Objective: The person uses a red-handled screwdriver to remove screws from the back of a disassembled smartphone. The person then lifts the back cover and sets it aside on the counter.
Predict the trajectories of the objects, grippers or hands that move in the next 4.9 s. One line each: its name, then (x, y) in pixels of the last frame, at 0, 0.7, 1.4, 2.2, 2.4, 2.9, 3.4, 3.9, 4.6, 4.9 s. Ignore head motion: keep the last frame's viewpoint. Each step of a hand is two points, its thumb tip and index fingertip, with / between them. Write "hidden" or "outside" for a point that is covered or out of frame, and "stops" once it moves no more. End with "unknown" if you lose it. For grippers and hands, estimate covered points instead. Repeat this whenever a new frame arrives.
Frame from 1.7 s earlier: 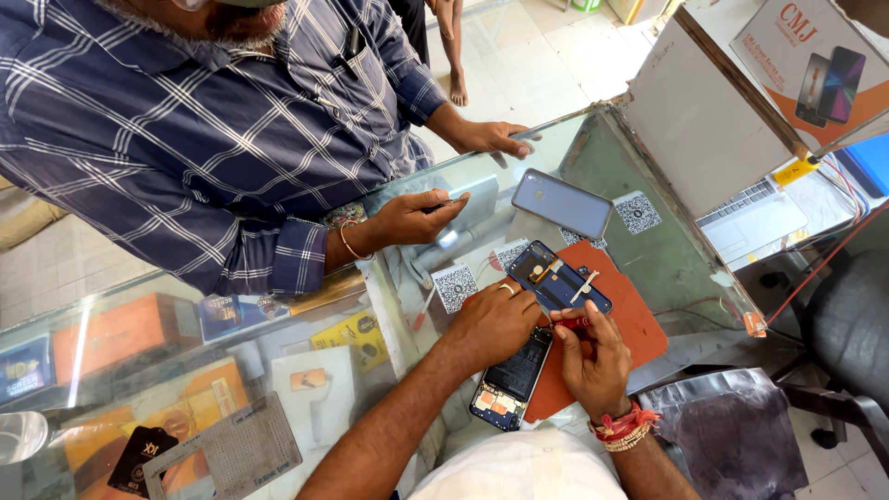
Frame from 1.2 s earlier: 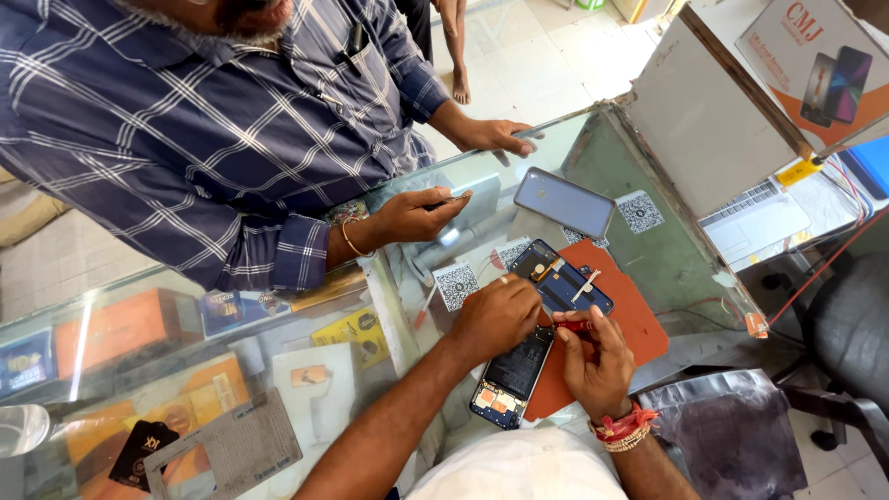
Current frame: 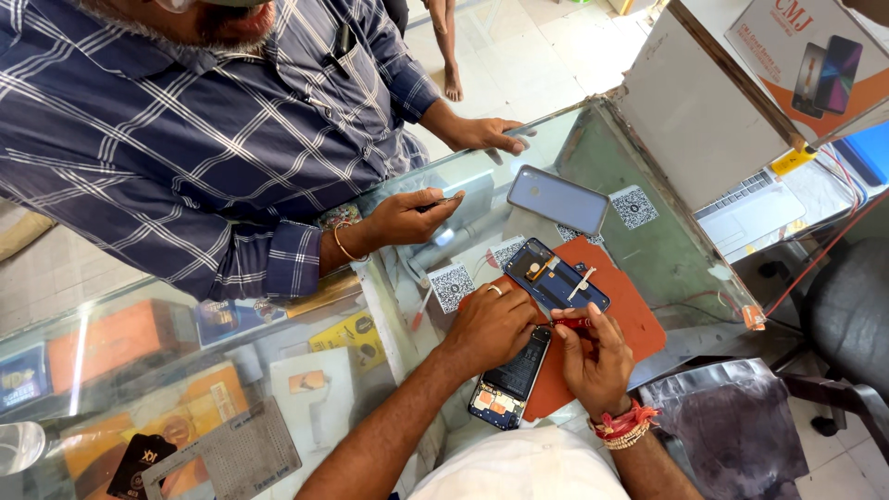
red-handled screwdriver: (568, 322) (570, 325) (577, 325) (581, 329) (573, 334) (571, 334) (579, 333) (586, 332) (587, 339) (575, 332)
left hand: (531, 329)/(527, 323) (531, 330)/(535, 320) (531, 332)/(534, 326) (530, 328)/(525, 328) (535, 329)/(528, 328) (532, 321)/(529, 319) (544, 336)/(541, 330) (541, 336)/(536, 336) (538, 331)/(535, 330) (531, 342)/(526, 341)
right hand: (563, 325)/(590, 301) (563, 328)/(587, 304) (571, 327)/(602, 303) (574, 332)/(604, 310) (566, 338)/(591, 315) (564, 337)/(588, 317) (572, 337)/(603, 314) (576, 333)/(609, 311) (579, 343)/(611, 318) (569, 335)/(597, 311)

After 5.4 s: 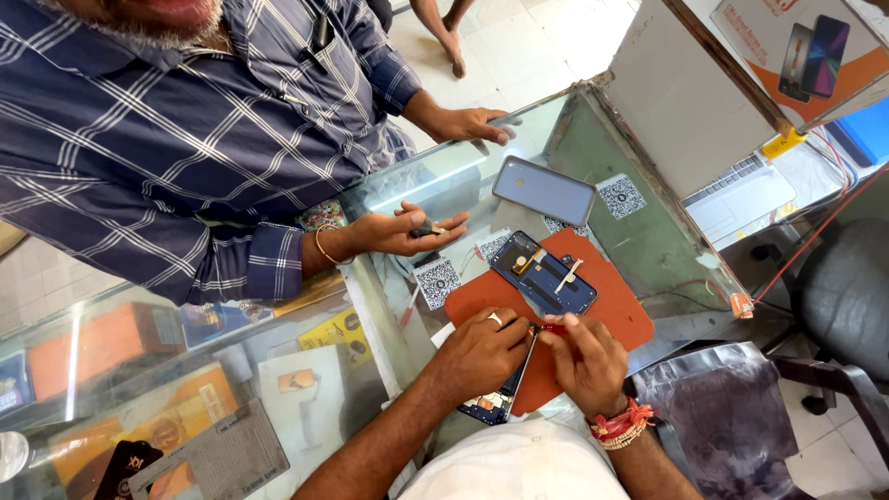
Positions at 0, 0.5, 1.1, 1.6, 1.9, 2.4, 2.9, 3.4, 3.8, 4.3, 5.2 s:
red-handled screwdriver: (553, 328) (547, 325) (550, 319) (579, 321) (586, 318) (585, 318) (587, 319) (584, 327) (593, 321) stops
left hand: (518, 353)/(521, 342) (518, 354)/(526, 338) (517, 353)/(522, 338) (530, 326)/(535, 321) (530, 330)/(531, 329) (534, 333)/(529, 333) (536, 332)/(529, 332) (539, 294)/(545, 286) (533, 332)/(528, 330) (535, 337)/(531, 338) (524, 343)/(527, 334)
right hand: (546, 332)/(568, 313) (542, 321)/(543, 301) (550, 321)/(557, 292) (577, 327)/(603, 296) (583, 324)/(611, 293) (581, 325)/(609, 295) (579, 325)/(609, 295) (580, 333)/(611, 302) (584, 329)/(619, 300) (585, 327)/(619, 297) (580, 334)/(612, 305)

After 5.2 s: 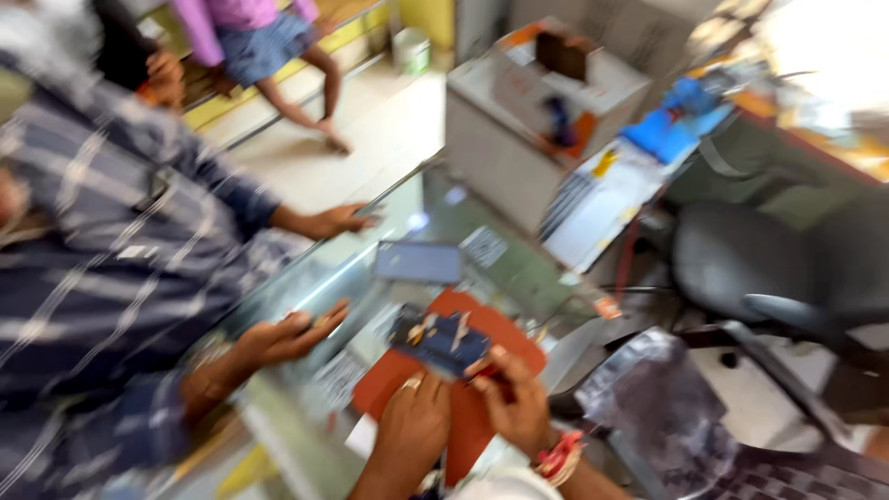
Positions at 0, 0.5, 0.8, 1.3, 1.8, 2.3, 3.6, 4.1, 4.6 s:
red-handled screwdriver: (486, 372) (469, 382) (460, 389) (450, 399) (454, 399) (446, 397) (487, 368) (489, 367) (497, 361)
left hand: (439, 406)/(439, 395) (432, 406)/(430, 400) (431, 429)/(433, 407) (431, 434)/(432, 409) (431, 433)/(432, 407) (431, 432)/(432, 406) (440, 409)/(437, 405) (438, 399)/(432, 403) (418, 370)/(416, 365)
right hand: (481, 381)/(496, 347) (468, 388)/(481, 352) (458, 396)/(467, 364) (444, 409)/(452, 387) (449, 404)/(439, 393) (446, 409)/(439, 377) (488, 372)/(499, 337) (489, 370)/(504, 336) (492, 369)/(508, 334)

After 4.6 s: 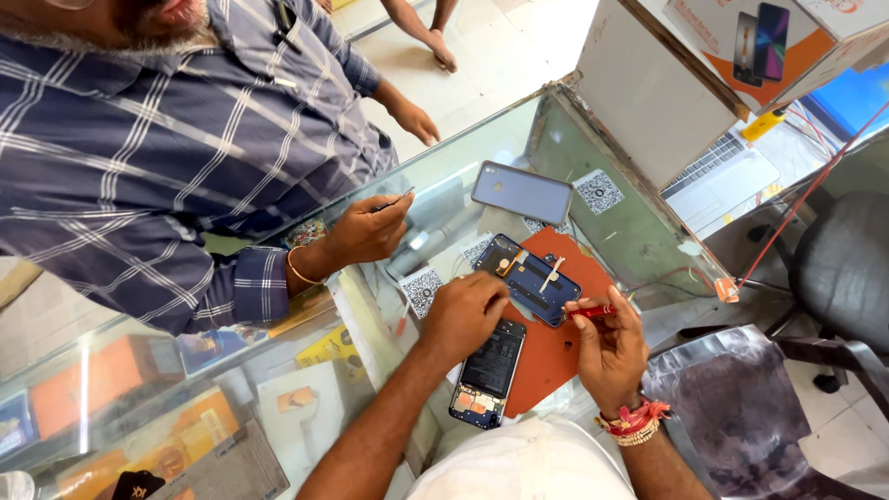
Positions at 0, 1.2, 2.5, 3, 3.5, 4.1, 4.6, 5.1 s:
red-handled screwdriver: (590, 311) (538, 331) (531, 329) (528, 330) (512, 327) (516, 321) (542, 311) (530, 331)
left hand: (505, 300)/(503, 295) (506, 333)/(500, 335) (491, 357)/(498, 334) (492, 358)/(499, 333) (491, 359)/(497, 336) (492, 359)/(498, 336) (500, 342)/(498, 334) (504, 331)/(501, 330)
right hand: (582, 317)/(612, 286) (531, 333)/(544, 310) (525, 333)/(543, 307) (521, 332)/(534, 310) (513, 330)/(501, 314) (518, 326)/(509, 299) (549, 317)/(557, 285) (535, 333)/(528, 312)

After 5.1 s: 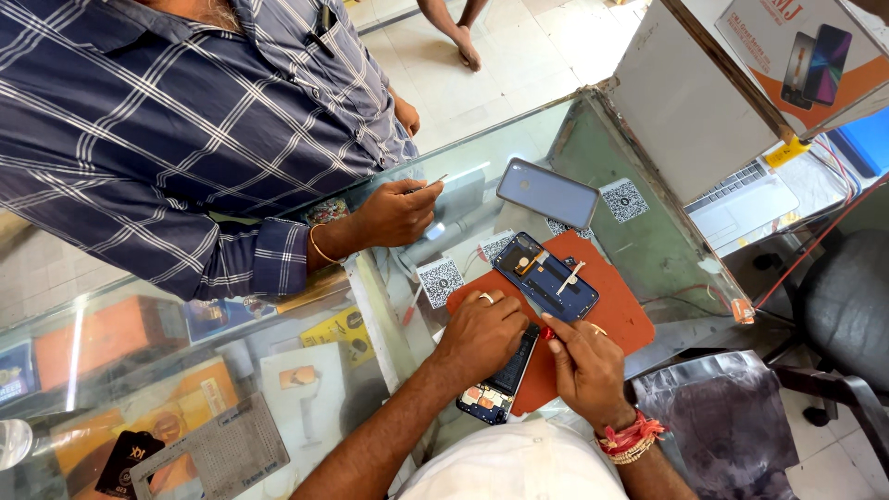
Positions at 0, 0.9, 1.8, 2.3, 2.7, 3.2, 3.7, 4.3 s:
red-handled screwdriver: (547, 335) (549, 340) (538, 358) (538, 362) (553, 371) (548, 370) (528, 349) (519, 345)
left hand: (518, 332)/(516, 331) (539, 283)/(545, 265) (512, 371)/(491, 333) (492, 332)/(490, 324) (493, 329)/(496, 326) (501, 321)/(503, 320) (496, 330)/(492, 330) (499, 325)/(503, 318)
right hand: (552, 336)/(547, 315) (550, 343)/(550, 323) (534, 337)/(533, 322) (531, 339)/(531, 329) (540, 340)/(543, 333) (537, 340)/(537, 331) (524, 338)/(525, 320) (528, 342)/(526, 323)

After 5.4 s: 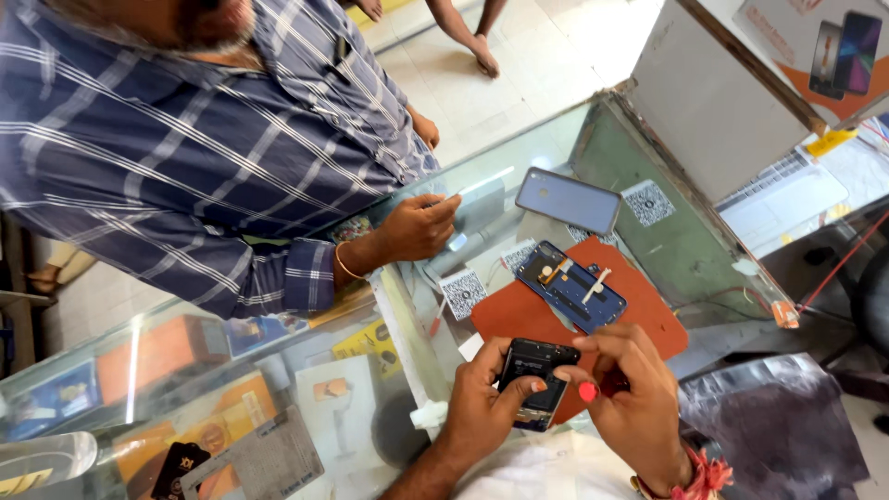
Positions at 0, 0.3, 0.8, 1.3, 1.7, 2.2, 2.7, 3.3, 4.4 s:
red-handled screwdriver: (589, 392) (582, 418) (572, 423) (569, 389) (574, 376) (636, 350) (612, 359) (574, 397) (552, 405)
opened smartphone with exposed battery: (533, 383) (535, 374) (540, 380) (540, 394) (542, 394) (537, 348) (507, 310) (515, 314) (526, 316)
left hand: (539, 379)/(529, 364) (544, 375)/(530, 363) (546, 380)/(534, 370) (550, 374)/(548, 344) (551, 369)/(557, 349) (485, 320)/(514, 304) (467, 305)/(527, 268) (465, 303)/(544, 278) (486, 300)/(550, 285)
right hand: (564, 370)/(584, 347) (566, 370)/(580, 373) (556, 374)/(586, 388) (559, 356)/(559, 339) (560, 352)/(561, 327) (594, 336)/(586, 332) (560, 358)/(573, 350) (557, 370)/(560, 358) (564, 383)/(561, 381)

